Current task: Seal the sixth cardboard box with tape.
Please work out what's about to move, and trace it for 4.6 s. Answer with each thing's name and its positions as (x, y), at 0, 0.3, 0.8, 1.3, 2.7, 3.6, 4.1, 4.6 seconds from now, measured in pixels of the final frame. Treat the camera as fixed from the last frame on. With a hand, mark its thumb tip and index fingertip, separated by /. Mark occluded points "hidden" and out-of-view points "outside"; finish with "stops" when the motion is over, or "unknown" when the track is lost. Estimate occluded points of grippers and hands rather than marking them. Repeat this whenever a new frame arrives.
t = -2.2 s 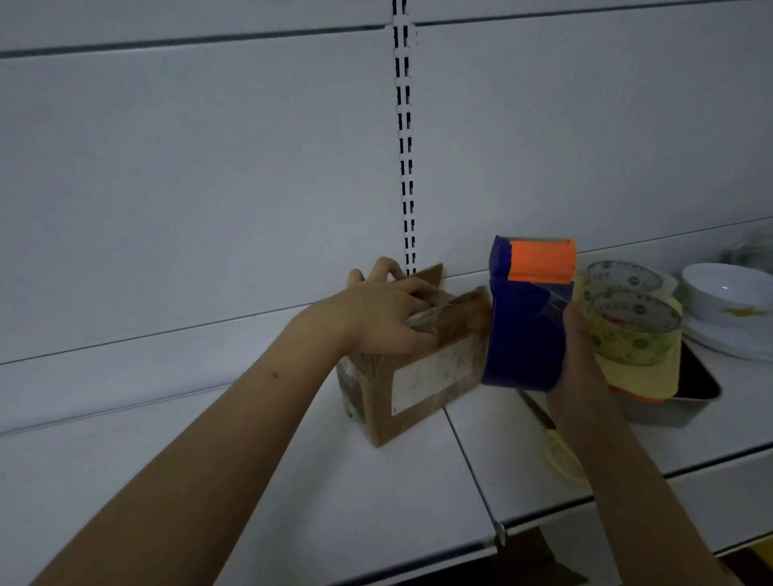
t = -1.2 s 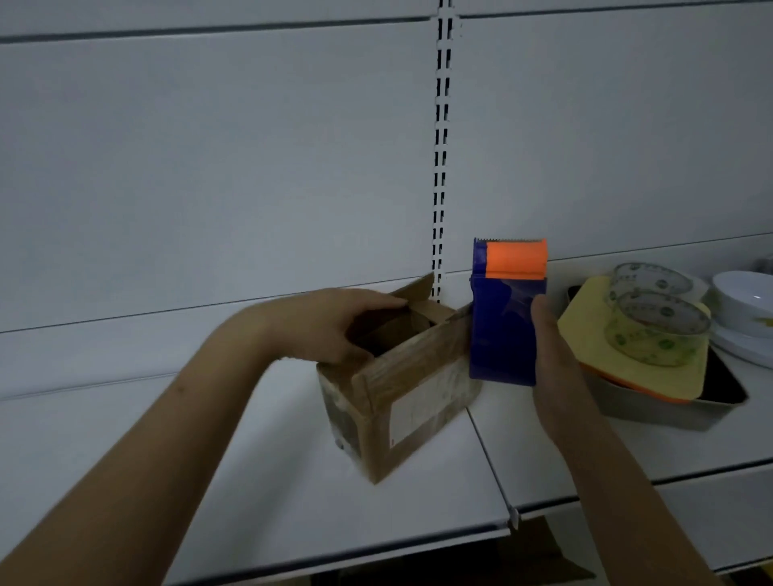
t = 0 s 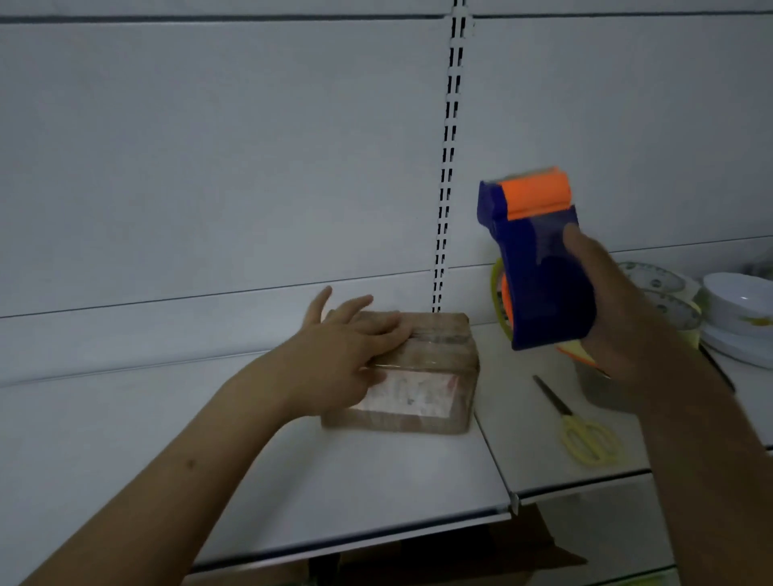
small brown cardboard box with white label: (405, 372) (395, 376) (390, 382) (390, 382) (390, 382) (360, 373) (359, 372) (352, 373)
blue and orange tape dispenser: (537, 263) (433, 290) (419, 291) (405, 288) (391, 305) (511, 296) (514, 313) (516, 328)
left hand: (384, 366)/(416, 316) (364, 362)/(380, 337) (374, 234)/(375, 206) (261, 269)/(267, 273) (308, 347)/(288, 339) (337, 378)/(300, 307) (331, 375)/(304, 308) (329, 311)/(318, 271)
right hand: (562, 231)/(513, 244) (456, 215)/(416, 282) (403, 211)/(384, 291) (380, 259)/(398, 295) (347, 283)/(381, 297) (463, 282)/(512, 301) unknown

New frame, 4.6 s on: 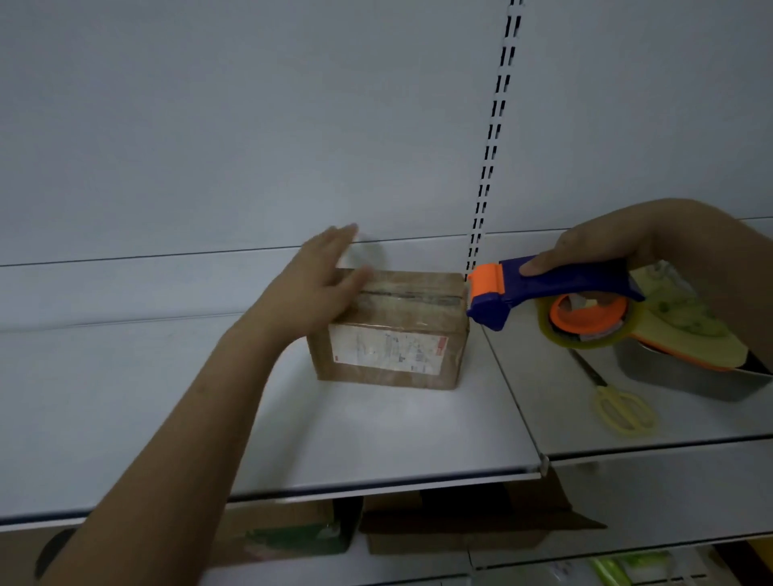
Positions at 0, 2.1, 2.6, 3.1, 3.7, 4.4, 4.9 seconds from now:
blue and orange tape dispenser: (560, 294) (536, 300) (525, 311) (521, 310) (538, 298) (514, 350) (550, 309)
left hand: (367, 268)/(357, 229) (443, 284)/(449, 247) (464, 306)/(490, 289) (476, 280)/(485, 280) (387, 207)/(394, 200) (348, 254)/(351, 261) (351, 315)/(356, 318)
right hand: (514, 278)/(557, 297) (508, 320)/(552, 296) (506, 339)/(542, 293) (498, 321)/(536, 304) (527, 336)/(574, 338) (511, 357)/(532, 374) (545, 320)/(572, 320)

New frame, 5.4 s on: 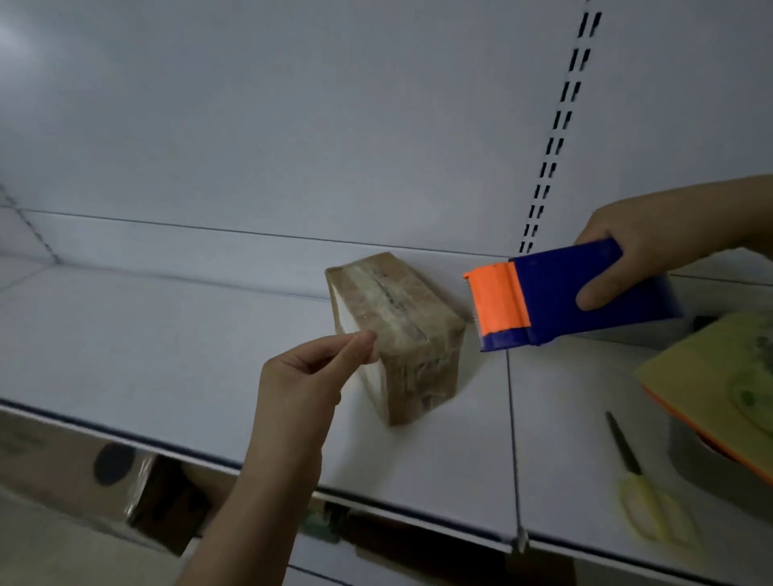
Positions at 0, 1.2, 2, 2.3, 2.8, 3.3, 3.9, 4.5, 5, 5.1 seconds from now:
small brown cardboard box with white label: (396, 335) (380, 314) (343, 314) (344, 314) (338, 316) (357, 326) (344, 319) (354, 306) (369, 313) (369, 313)
blue and orange tape dispenser: (568, 294) (517, 293) (430, 338) (482, 345) (436, 347) (452, 329) (486, 295) (510, 286) (516, 282) (518, 283)
left hand: (365, 334)/(375, 340) (419, 304)/(406, 288) (323, 276)/(334, 257) (321, 279)/(331, 257) (376, 319)/(332, 267) (387, 337)/(360, 290) (271, 307)/(338, 270) (362, 300)/(391, 294) (441, 317)/(438, 253) (474, 327)/(475, 279)
right hand: (591, 297)/(593, 305) (518, 300)/(536, 306) (424, 345)/(462, 355) (476, 354)/(523, 359) (405, 357)/(466, 343) (430, 330)/(490, 327) (480, 339)/(514, 303) (527, 302)/(532, 284) (532, 302)/(525, 269) (534, 304)/(527, 272)

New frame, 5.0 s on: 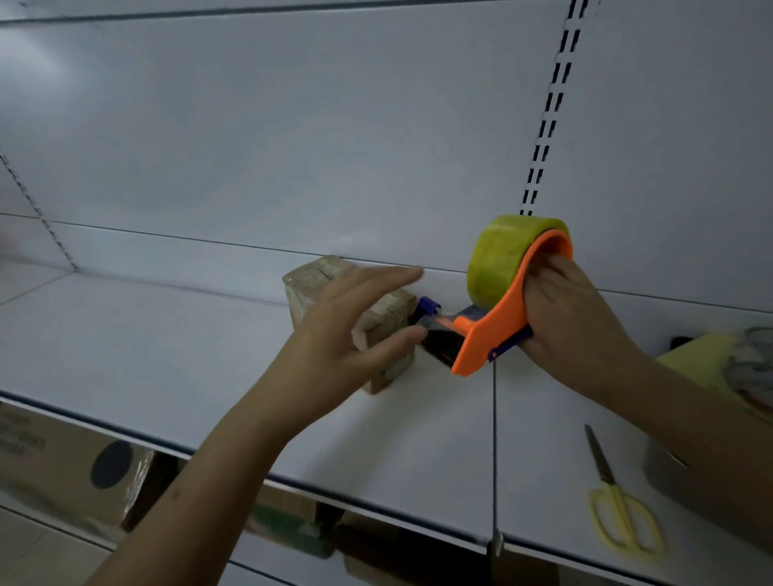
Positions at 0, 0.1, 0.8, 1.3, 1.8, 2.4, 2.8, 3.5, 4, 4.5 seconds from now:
small brown cardboard box with white label: (348, 317) (348, 317) (348, 317) (348, 317) (348, 317) (343, 315) (341, 312) (303, 321) (277, 319) (288, 319)
blue and orange tape dispenser: (500, 298) (502, 299) (484, 343) (505, 298) (482, 269) (465, 274) (464, 275) (404, 324) (362, 346) (418, 340)
left hand: (419, 324)/(419, 268) (447, 334)/(451, 292) (374, 337)/(389, 335) (343, 327)/(331, 304) (349, 329)/(337, 313) (348, 327)/(296, 288) (355, 294)/(359, 271) (281, 333)/(304, 305) (266, 283)/(272, 278) (290, 282)/(289, 261)
right hand: (515, 317)/(508, 286) (516, 319)/(509, 289) (509, 388)/(524, 357) (489, 309)/(524, 295) (453, 285)/(487, 261) (440, 291)/(473, 266) (437, 293)/(473, 270) (390, 330)/(424, 332) (337, 354)/(384, 350) (395, 350)/(453, 344)

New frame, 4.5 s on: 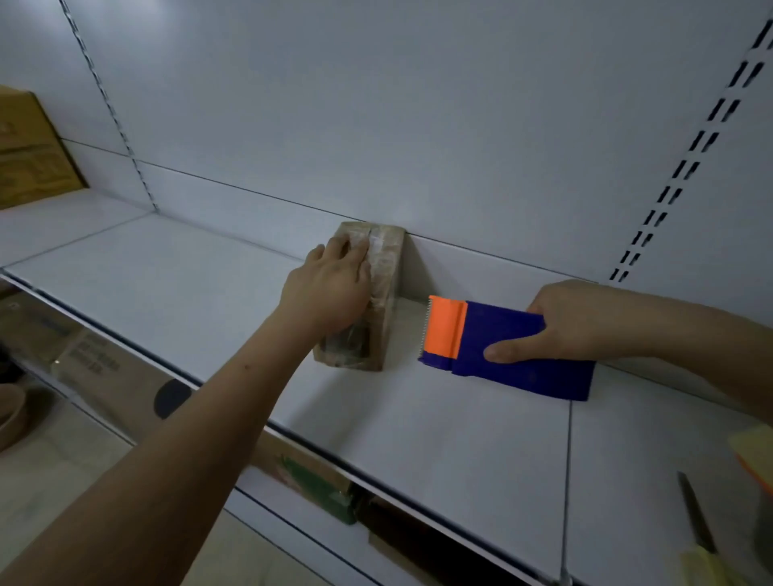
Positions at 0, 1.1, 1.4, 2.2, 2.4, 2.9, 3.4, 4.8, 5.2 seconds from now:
small brown cardboard box with white label: (361, 296) (378, 307) (382, 310) stops
blue and orange tape dispenser: (507, 346) (455, 322) (465, 319) (483, 327) (495, 328) (499, 332) (476, 335) (537, 319) (544, 324)
left hand: (366, 256)/(365, 233) (396, 274)/(384, 249) (425, 331)/(393, 252) (410, 292)/(407, 249) (433, 323)/(447, 250) (433, 322)/(452, 309) (416, 297)/(437, 293) (479, 424)/(507, 358) (481, 435)/(501, 371)
right hand: (484, 354)/(544, 355) (437, 322)/(480, 327) (447, 310)/(494, 326) (461, 353)/(498, 329) (462, 356)/(505, 331) (466, 362)/(503, 343) (463, 358)/(503, 354) (522, 329)/(517, 342) (536, 324)/(530, 333)

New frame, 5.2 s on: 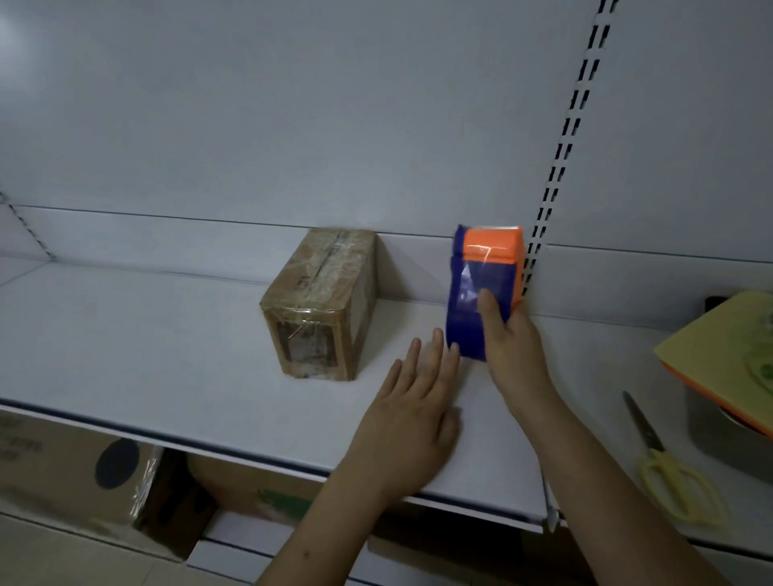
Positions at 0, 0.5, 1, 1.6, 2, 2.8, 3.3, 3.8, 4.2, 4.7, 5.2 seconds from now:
small brown cardboard box with white label: (321, 302) (321, 296) (347, 312) (358, 329) (330, 305) outside outside outside outside outside outside
blue and orange tape dispenser: (486, 288) (466, 296) (490, 291) (481, 289) (457, 273) outside outside outside outside outside outside
left hand: (452, 405)/(457, 340) (352, 303)/(326, 272) (292, 294)/(298, 299) (376, 353)/(363, 281) (346, 340)/(317, 276) outside outside outside outside outside outside
right hand: (478, 289)/(475, 299) (459, 306)/(465, 317) (482, 296)/(485, 298) (467, 295)/(474, 310) (448, 276)/(450, 303) outside outside outside outside outside outside

